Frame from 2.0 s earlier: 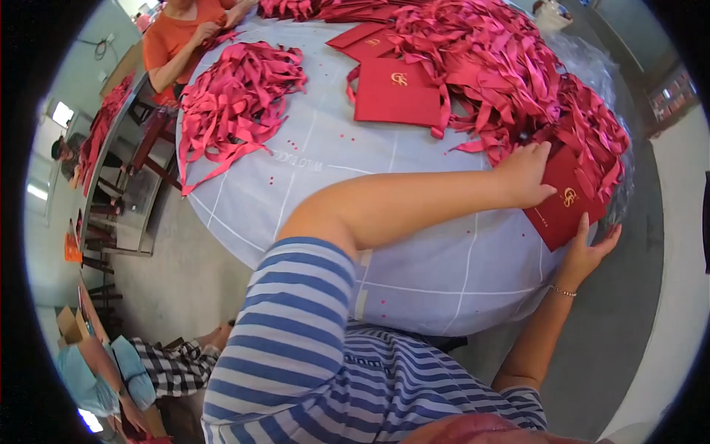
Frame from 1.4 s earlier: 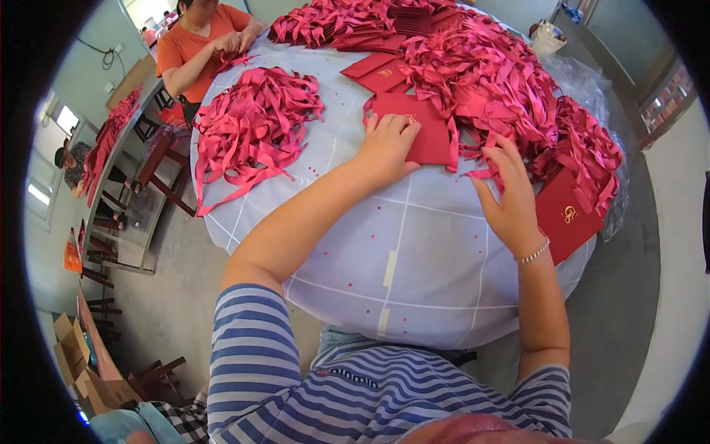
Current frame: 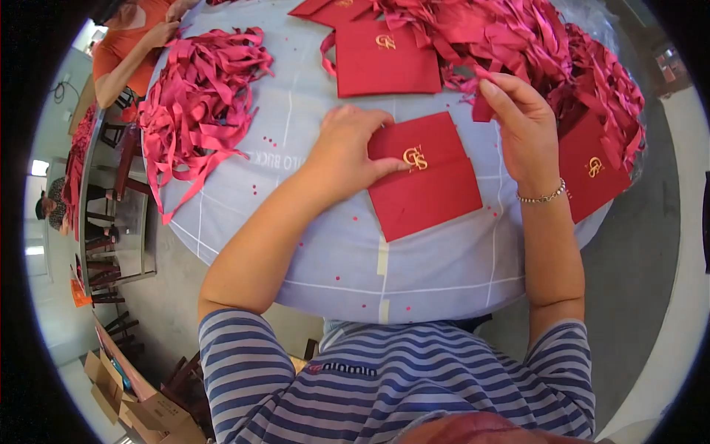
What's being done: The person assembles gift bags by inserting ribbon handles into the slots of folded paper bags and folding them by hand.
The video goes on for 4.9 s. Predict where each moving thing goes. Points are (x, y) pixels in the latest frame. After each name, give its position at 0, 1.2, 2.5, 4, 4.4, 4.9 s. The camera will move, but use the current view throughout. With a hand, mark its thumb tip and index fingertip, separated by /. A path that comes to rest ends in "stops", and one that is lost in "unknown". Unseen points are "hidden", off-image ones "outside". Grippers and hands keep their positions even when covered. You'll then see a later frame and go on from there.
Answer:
pink satin ribbon handle: (484, 102) (448, 94) (452, 99) (472, 108) (471, 116) (458, 107)
left hand: (399, 167)/(389, 123) (391, 173)/(413, 118) (389, 172)/(397, 152) (390, 152)/(401, 138) (392, 157)/(406, 138) (391, 161)/(403, 147)
right hand: (492, 86)/(483, 74) (422, 153)/(425, 147) (417, 156)/(418, 149) (411, 146)/(412, 141) (417, 155)/(416, 150) (415, 163)/(414, 155)

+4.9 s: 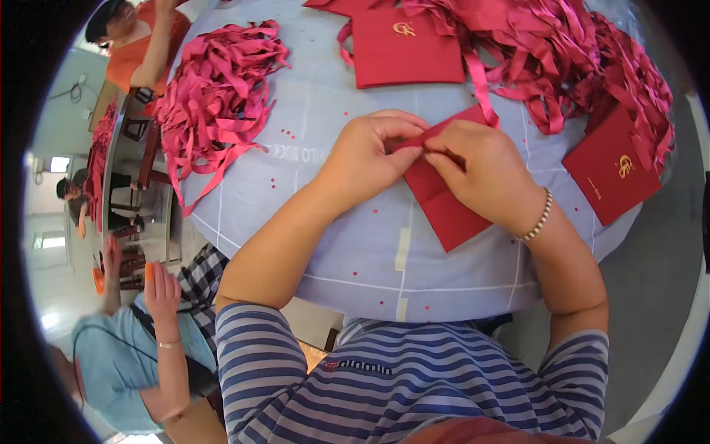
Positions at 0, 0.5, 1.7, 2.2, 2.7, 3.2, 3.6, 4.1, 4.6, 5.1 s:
red paper gift bag with gold logo: (455, 178) (472, 205) (451, 224) (439, 208) (414, 192) (416, 189) (421, 193) (429, 195) (428, 203) (426, 202)
pink satin ribbon handle: (483, 98) (497, 107) (472, 170) (444, 179) (437, 158) (473, 142) (477, 141) (450, 175) (432, 189) (416, 193)
left hand: (413, 154)/(425, 139) (427, 170)/(441, 168) (422, 127)/(432, 145) (425, 165)/(417, 170) (396, 147)/(392, 153) (402, 149)/(407, 143) (401, 182)/(417, 144) (421, 166)/(418, 149) (423, 171)/(420, 157) (416, 165)/(411, 151)
right hand: (437, 156)/(437, 148) (461, 172)/(457, 152) (422, 197)/(428, 181) (491, 180)/(496, 164) (512, 151)/(519, 144) (578, 127)/(577, 94) (561, 97)/(555, 74) (487, 123)/(475, 121) (453, 153)/(459, 149) (446, 153)/(444, 145)

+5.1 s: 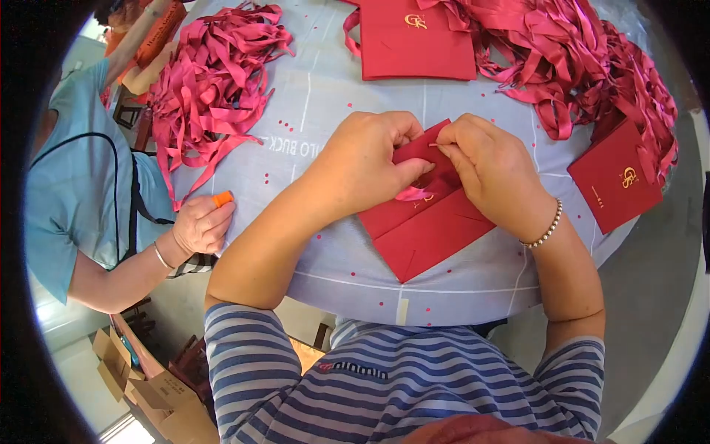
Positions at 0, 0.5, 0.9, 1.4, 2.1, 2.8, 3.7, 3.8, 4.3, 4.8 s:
red paper gift bag with gold logo: (427, 203) (410, 229) (419, 217) (425, 236) (412, 244) (405, 255) (421, 252) (420, 251) (425, 234) (464, 286)
pink satin ribbon handle: (417, 193) (408, 201) (416, 193) (440, 213) (437, 240) (436, 243) (432, 234) (424, 205) (411, 160) (407, 213)
left hand: (417, 164)/(412, 150) (418, 179)/(406, 159) (424, 176)/(412, 154) (434, 199)/(431, 172) (403, 190)/(412, 184) (403, 205)/(412, 199) (376, 147)/(379, 139) (352, 128)/(355, 118) (424, 189)/(420, 179) (413, 298)/(442, 282)
right hand: (450, 153)/(448, 145) (429, 163)/(429, 166) (445, 166)/(450, 166) (467, 179)/(454, 156) (443, 201)/(446, 185) (441, 210)/(440, 204) (460, 201)/(461, 192) (460, 201)/(462, 192) (447, 173)/(446, 165) (391, 237)/(365, 221)

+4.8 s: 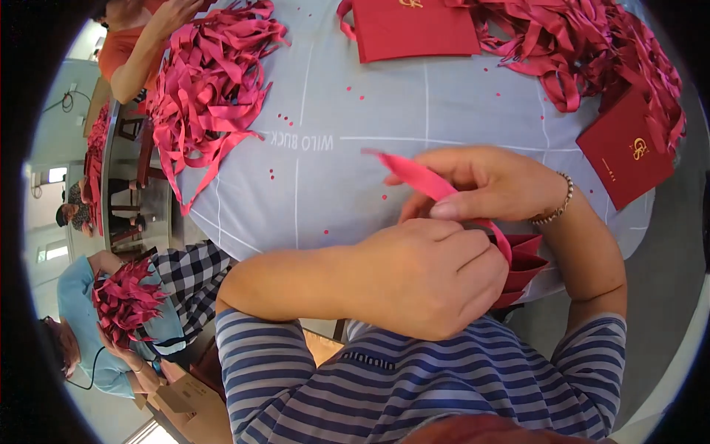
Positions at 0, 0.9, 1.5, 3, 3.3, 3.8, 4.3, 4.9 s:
red paper gift bag with gold logo: (513, 266) (499, 228) (496, 230) (480, 222) (470, 223) (554, 170) (554, 135) (441, 107)
pink satin ribbon handle: (444, 191) (504, 179) (485, 185) (461, 193) (457, 178) (570, 137) (580, 123) (413, 65)
left hand: (457, 286)/(489, 265) (453, 197)/(464, 181) (464, 138)/(455, 157) (430, 184)/(440, 172) (409, 141)/(415, 140) (410, 120)/(410, 103) (475, 240)/(519, 113) (422, 119)/(380, 53)
right hand: (430, 220)/(396, 205) (554, 56)/(528, 46) (498, 194)/(499, 175) (475, 155)/(482, 148) (482, 183)/(482, 175) (594, 152)/(599, 144) (595, 121)/(596, 89) (522, 65)/(520, 55)

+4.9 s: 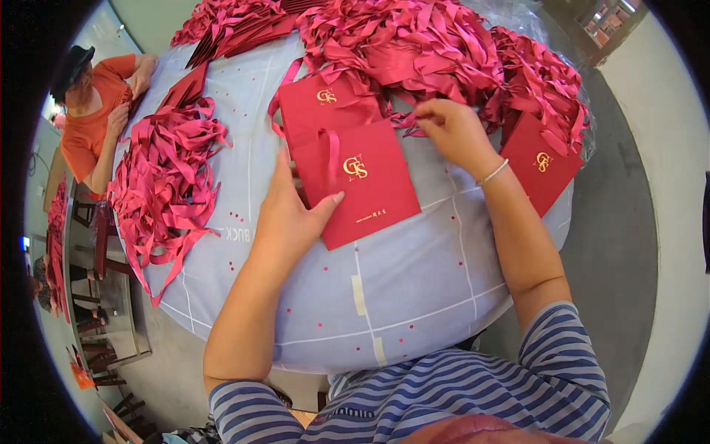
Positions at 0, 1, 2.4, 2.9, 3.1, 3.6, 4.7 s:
red paper gift bag with gold logo: (357, 183) (375, 216) (393, 235) (403, 225) (401, 225) (386, 217) (387, 230)
pink satin ribbon handle: (330, 153) hidden hidden hidden hidden hidden (307, 167)
pink satin ribbon handle: (410, 122) (360, 176) (402, 181) (411, 175) (409, 172) (412, 159) (398, 191)
left hand: (343, 197)/(303, 147) (352, 206)/(349, 164) (374, 208)/(365, 186) (372, 210)/(364, 190) (377, 207)/(367, 186) (354, 206)/(342, 190) (351, 222)/(350, 195)
right hand: (420, 125)/(418, 116) (380, 185)/(381, 178) (396, 188)/(393, 181) (400, 181)/(398, 176) (398, 180)/(399, 175) (392, 158)/(389, 150) (376, 199)/(377, 197)

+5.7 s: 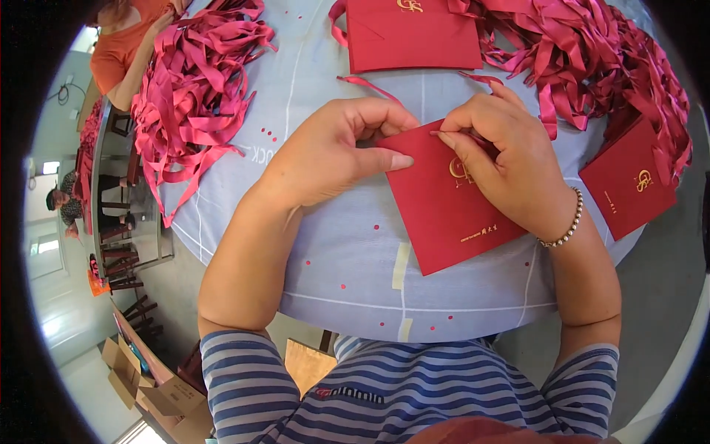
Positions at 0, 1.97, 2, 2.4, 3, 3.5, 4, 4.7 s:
red paper gift bag with gold logo: (455, 194) (457, 210) (457, 209) (461, 210) (476, 227) (465, 244) (466, 248) (443, 252)
pink satin ribbon handle: (372, 87) (385, 94) (384, 94) (384, 96) (380, 108) (399, 123) (422, 140) (471, 123)
pink satin ribbon handle: (483, 139) (532, 127) (532, 130) (534, 118) (482, 193) (464, 208) (478, 234) (420, 217)
left hand: (404, 171)/(423, 132) (419, 166)/(425, 152) (421, 166)/(427, 151) (422, 166)/(425, 145) (437, 195)/(452, 187) (422, 202)/(419, 194) (345, 149)/(364, 135) (429, 180)/(435, 176)
right hand: (454, 135)/(458, 135) (446, 167)/(441, 157) (447, 165)/(444, 155) (442, 160)/(447, 154) (482, 172)/(484, 168) (475, 198)/(485, 197) (462, 188)/(462, 187) (442, 223)/(441, 213)

